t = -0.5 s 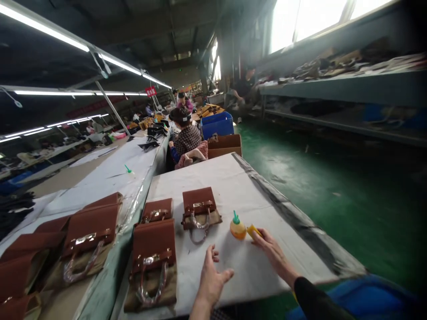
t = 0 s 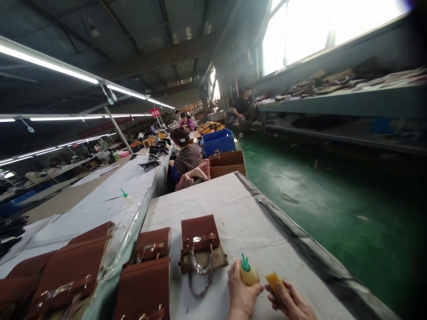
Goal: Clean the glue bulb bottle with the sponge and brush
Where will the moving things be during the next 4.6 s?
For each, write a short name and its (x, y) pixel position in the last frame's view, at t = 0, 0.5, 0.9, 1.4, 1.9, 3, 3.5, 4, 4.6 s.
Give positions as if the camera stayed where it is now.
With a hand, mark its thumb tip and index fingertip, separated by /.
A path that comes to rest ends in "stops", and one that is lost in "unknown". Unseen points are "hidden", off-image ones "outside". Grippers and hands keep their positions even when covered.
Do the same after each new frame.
amber glue bulb bottle with green nozzle: (249, 275) outside hidden hidden hidden hidden hidden hidden hidden
yellow sponge block: (276, 285) outside hidden hidden hidden hidden hidden hidden hidden
left hand: (263, 292)/(244, 261) outside unknown
right hand: (278, 287)/(272, 284) outside unknown

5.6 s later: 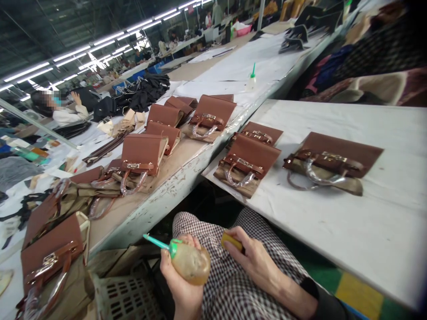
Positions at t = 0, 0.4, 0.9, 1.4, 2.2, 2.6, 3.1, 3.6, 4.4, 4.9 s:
amber glue bulb bottle with green nozzle: (190, 262) (195, 257) (196, 255) (195, 265) (199, 256) (194, 257) (194, 257) (195, 257) (196, 257) (193, 255)
yellow sponge block: (231, 243) (218, 248) (217, 243) (229, 236) (234, 251) (240, 254) (234, 265) (233, 271) (218, 249) (216, 249)
left hand: (168, 246)/(186, 241) (173, 243)/(188, 237) (171, 244)/(189, 240) (171, 252)/(193, 248) (178, 242)/(187, 228) (171, 245)/(186, 239) (172, 243)/(187, 240) unknown
right hand: (226, 243)/(226, 241) (215, 250)/(211, 244) (217, 243)/(215, 241) (225, 234)/(225, 235) (232, 248)/(227, 246) (234, 251)/(232, 253) (229, 264)/(229, 266) (226, 274)/(225, 274) (216, 254)/(212, 246) (215, 256)/(211, 247)

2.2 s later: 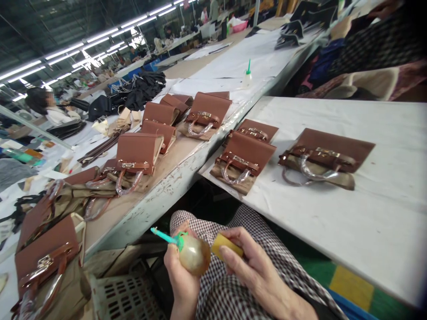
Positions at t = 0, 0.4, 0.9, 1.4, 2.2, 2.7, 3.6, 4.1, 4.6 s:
yellow sponge block: (226, 247) (232, 250) (227, 261) (226, 266) (210, 246) (209, 246) (221, 257) (227, 251) (228, 252)
left hand: (171, 240)/(181, 227) (164, 244)/(180, 237) (166, 242)/(181, 238) unknown
right hand: (224, 245)/(220, 242) (227, 248)/(225, 249) (221, 260)/(222, 262) (218, 270)/(218, 270) (208, 251)/(205, 243) (207, 253)/(204, 245) (222, 275)/(214, 246) (229, 263)/(214, 257) (224, 269)/(222, 263)

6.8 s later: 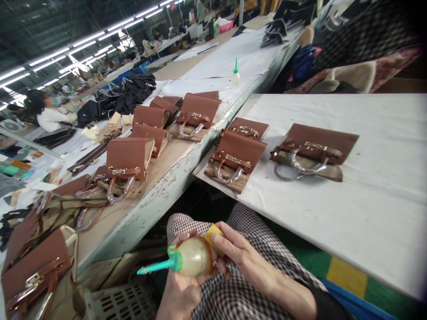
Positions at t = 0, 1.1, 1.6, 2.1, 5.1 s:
amber glue bulb bottle with green nozzle: hidden (192, 261) (193, 275) (196, 268) hidden
yellow sponge block: (214, 236) (213, 254) (234, 240) (229, 236) (226, 256)
right hand: (214, 233)/(213, 245) (215, 250)/(219, 256) (224, 241)/(230, 251) (222, 241)/(225, 248) (217, 254)/(226, 269)

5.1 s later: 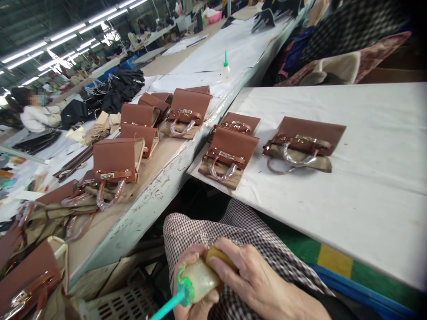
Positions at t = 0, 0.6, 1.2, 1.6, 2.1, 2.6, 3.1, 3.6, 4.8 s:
amber glue bulb bottle with green nozzle: hidden (191, 273) (191, 278) (203, 290) (187, 269) (192, 264) (189, 278) (185, 282) (185, 281)
yellow sponge block: (220, 259) (211, 251) (211, 251) (238, 281) (220, 277) (214, 258) (207, 259) (206, 278) (208, 265)
right hand: (211, 258)/(221, 272) (205, 247)/(215, 261) (205, 249)/(217, 263) (225, 278)/(243, 296) (224, 271)/(222, 286) (216, 249)/(210, 264) (207, 253)/(207, 264) (201, 277)/(212, 288) (198, 270)/(209, 279)

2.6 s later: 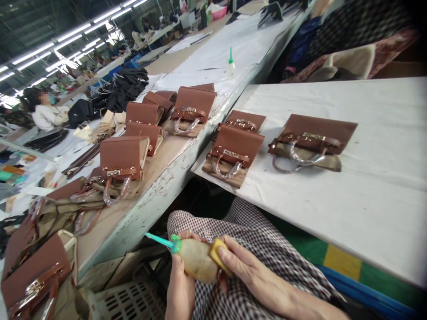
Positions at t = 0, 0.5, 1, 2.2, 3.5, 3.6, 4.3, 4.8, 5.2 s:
amber glue bulb bottle with green nozzle: (197, 260) (195, 273) (190, 277) (191, 276) (182, 277) (178, 276) (177, 259) (178, 263) (177, 269)
yellow sponge block: (220, 254) (213, 255) (211, 273) (213, 261) (206, 264) (199, 268) (195, 259) (200, 257) (216, 237)
left hand: (176, 253)/(184, 240) (184, 274)/(183, 241) (172, 256)/(183, 250) (173, 259)/(182, 252) (162, 263)/(174, 255) (160, 264)/(171, 256) (159, 247)/(165, 236) (158, 247)/(168, 245) (158, 249)/(166, 248)
right hand: (221, 245)/(215, 260) (212, 249)/(213, 260) (206, 273)/(217, 284) (204, 265)/(214, 275) (199, 263)/(209, 273) (196, 266)/(207, 276) (192, 260)/(202, 269) (199, 257)/(208, 268) (213, 239)/(220, 248)

